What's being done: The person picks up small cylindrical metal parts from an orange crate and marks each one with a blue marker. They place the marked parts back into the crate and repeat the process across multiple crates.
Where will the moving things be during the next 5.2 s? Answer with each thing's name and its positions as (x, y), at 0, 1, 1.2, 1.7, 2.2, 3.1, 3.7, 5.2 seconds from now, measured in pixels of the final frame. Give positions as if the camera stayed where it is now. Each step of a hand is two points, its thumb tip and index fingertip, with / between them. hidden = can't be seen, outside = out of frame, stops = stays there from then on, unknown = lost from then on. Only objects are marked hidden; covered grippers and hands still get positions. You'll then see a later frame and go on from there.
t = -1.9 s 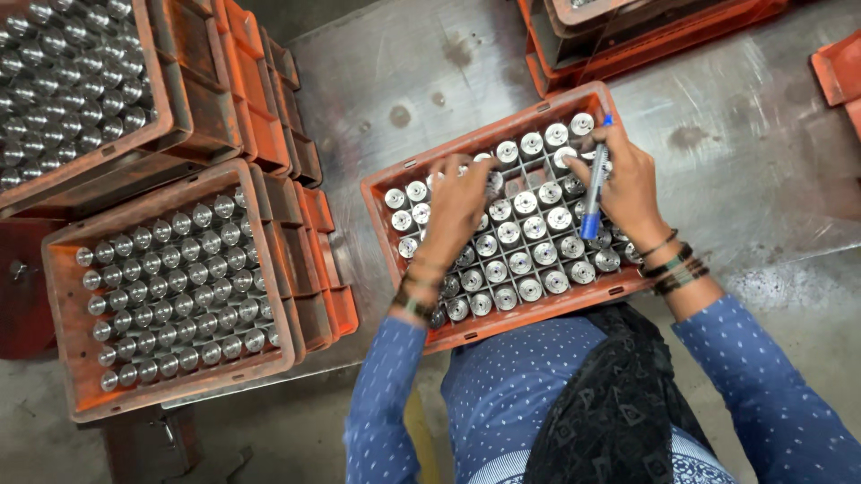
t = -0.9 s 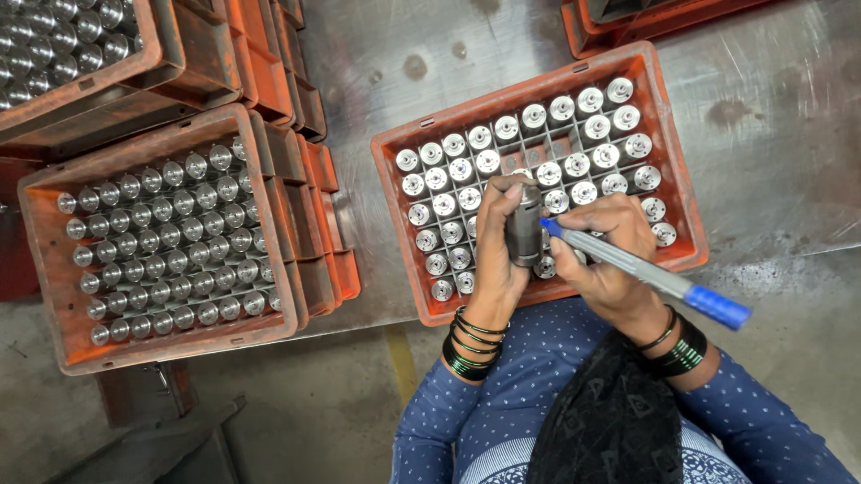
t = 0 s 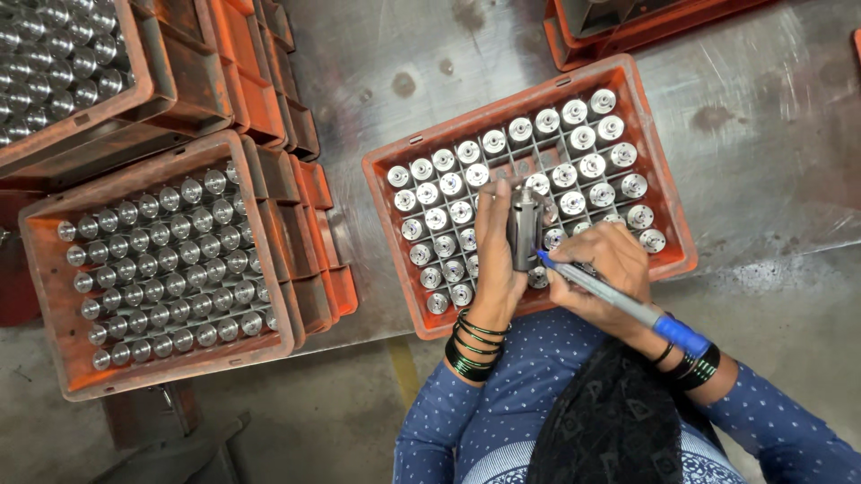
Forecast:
steel cylindrical part: (525, 231) (555, 148) stops
steel cylindrical part: (476, 175) (465, 168) (476, 231) (493, 232) (496, 241) (509, 173) (530, 160) (527, 158)
steel cylindrical part: (451, 184) (451, 184) (451, 184) (451, 184) (451, 184) (451, 184) (451, 184) (512, 228)
blue and grey marker: (622, 301) (640, 190) (613, 247) (678, 255) (601, 308) (676, 244) (676, 230) (645, 249)
left hand: (501, 183)/(518, 179) (462, 191)/(430, 155) (449, 214)/(450, 184) (468, 200)/(496, 197) (482, 202)/(489, 198) (525, 158)/(499, 151) (546, 164)/(534, 124) (480, 192)/(516, 189)
right hand: (555, 252)/(571, 239) (601, 156)/(618, 143) (565, 213)/(585, 189) (577, 252)/(595, 230) (522, 265)/(536, 252) (577, 226)/(602, 208) (592, 214)/(612, 195) (561, 249)/(578, 231)

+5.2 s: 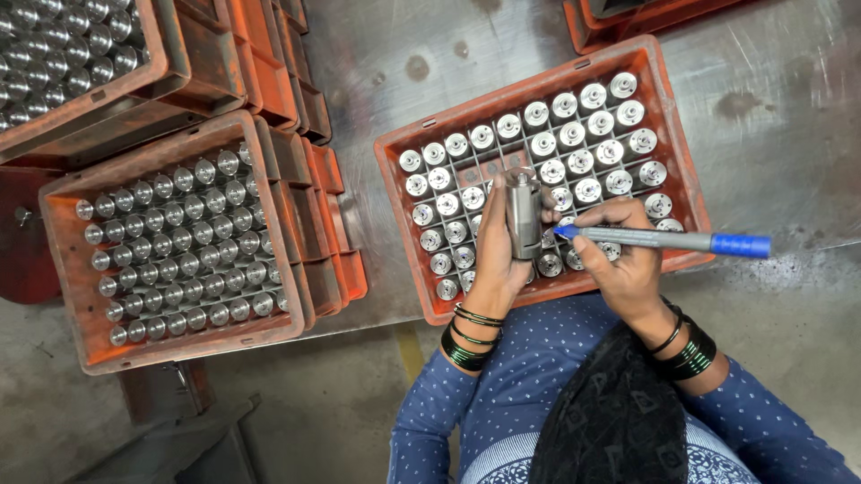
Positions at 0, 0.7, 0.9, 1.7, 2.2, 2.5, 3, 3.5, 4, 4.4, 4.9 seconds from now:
steel cylindrical part: (525, 215) (526, 224) (525, 222) (515, 151) stops
steel cylindrical part: (439, 177) (439, 177) (439, 177) (439, 177) (439, 186) (439, 191) (510, 228) (505, 217) (495, 189) (477, 163) (492, 161)
blue and grey marker: (662, 239) (633, 261) (642, 262) (666, 234) (659, 230) (681, 226) (624, 257) (610, 271) (642, 241) (669, 221) (698, 207)
left hand: (493, 179)/(529, 176) (496, 179)/(534, 180) (498, 181)/(534, 180) (520, 159)/(497, 133) (447, 163)/(426, 137) (394, 169)/(427, 158) (487, 184)/(518, 192) (475, 173)/(511, 174) (498, 164)/(482, 160) (480, 166)/(454, 148) (448, 167)/(423, 142)
right hand: (574, 238)/(593, 220) (558, 238)/(573, 227) (558, 241)/(576, 228) (590, 219)/(610, 203) (582, 221)/(599, 205) (597, 219)/(613, 203) (540, 237)/(557, 222) (536, 242)/(551, 231) (559, 225)/(577, 211) (589, 205)/(608, 191) (613, 196)/(635, 183)

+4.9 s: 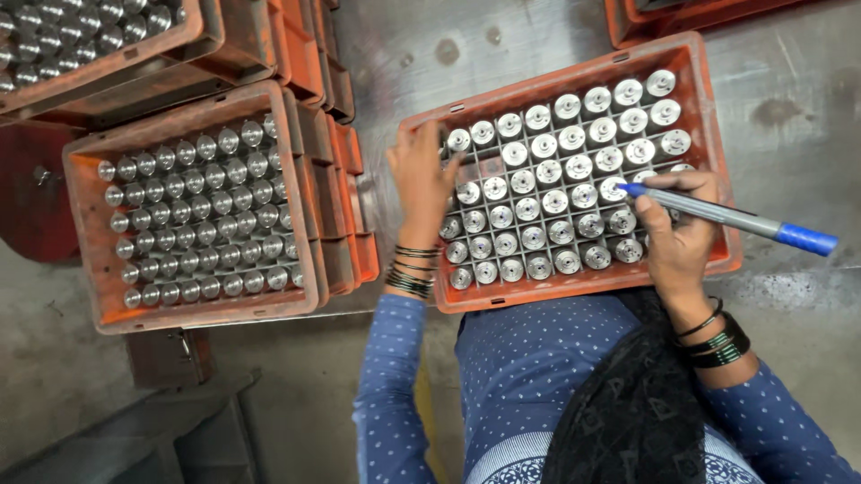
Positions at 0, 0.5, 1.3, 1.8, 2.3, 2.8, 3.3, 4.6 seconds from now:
steel cylindrical part: (436, 165) (433, 157) (531, 232) (529, 226) (494, 176) (479, 154) (487, 160) (487, 160)
steel cylindrical part: (468, 192) (468, 192) (468, 192) (468, 192) (465, 189) (463, 186) (461, 184) (518, 219)
blue and grey marker: (725, 216) (700, 216) (657, 288) (644, 306) (680, 258) (714, 233) (696, 224) (638, 291)
left hand: (469, 157)/(446, 129) (435, 161)/(408, 137) (523, 189)/(529, 186) (512, 179)/(531, 183) (510, 159)/(490, 149) (483, 171)/(472, 145) (463, 183)/(453, 160) (488, 171)/(526, 179)
right hand: (637, 198)/(661, 187) (619, 205)/(638, 194) (561, 247)/(582, 236) (565, 254)/(580, 247) (583, 234)/(605, 221) (623, 210)/(648, 195) (612, 215)/(633, 200) (559, 248)/(574, 237)

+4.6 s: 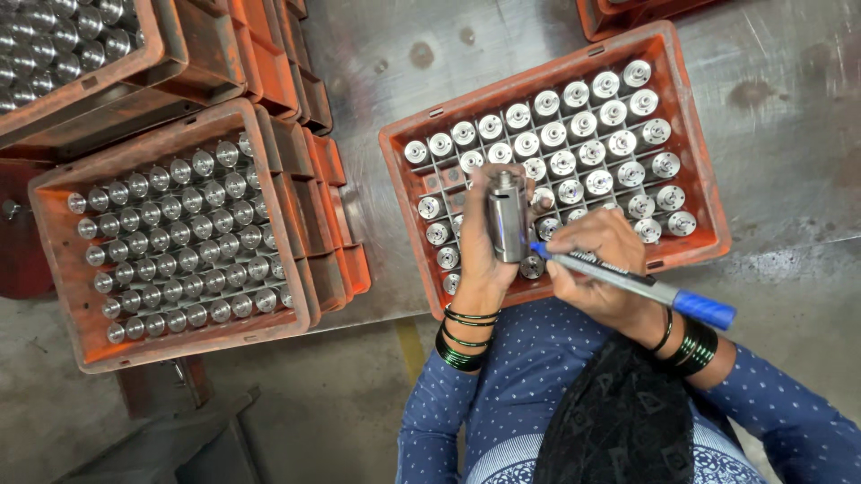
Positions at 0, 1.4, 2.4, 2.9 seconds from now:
steel cylindrical part: (507, 218) (450, 175) stops
steel cylindrical part: (429, 207) hidden (499, 236) (509, 240)
blue and grey marker: (632, 282) (670, 216) (665, 257) (635, 299)
left hand: (473, 172)/(512, 177) (428, 197)/(431, 177) (459, 194)/(506, 194) (474, 195)/(513, 197)
right hand: (550, 245)/(565, 233) (588, 218)/(604, 201) (570, 253)/(589, 233) (545, 262)/(559, 252)

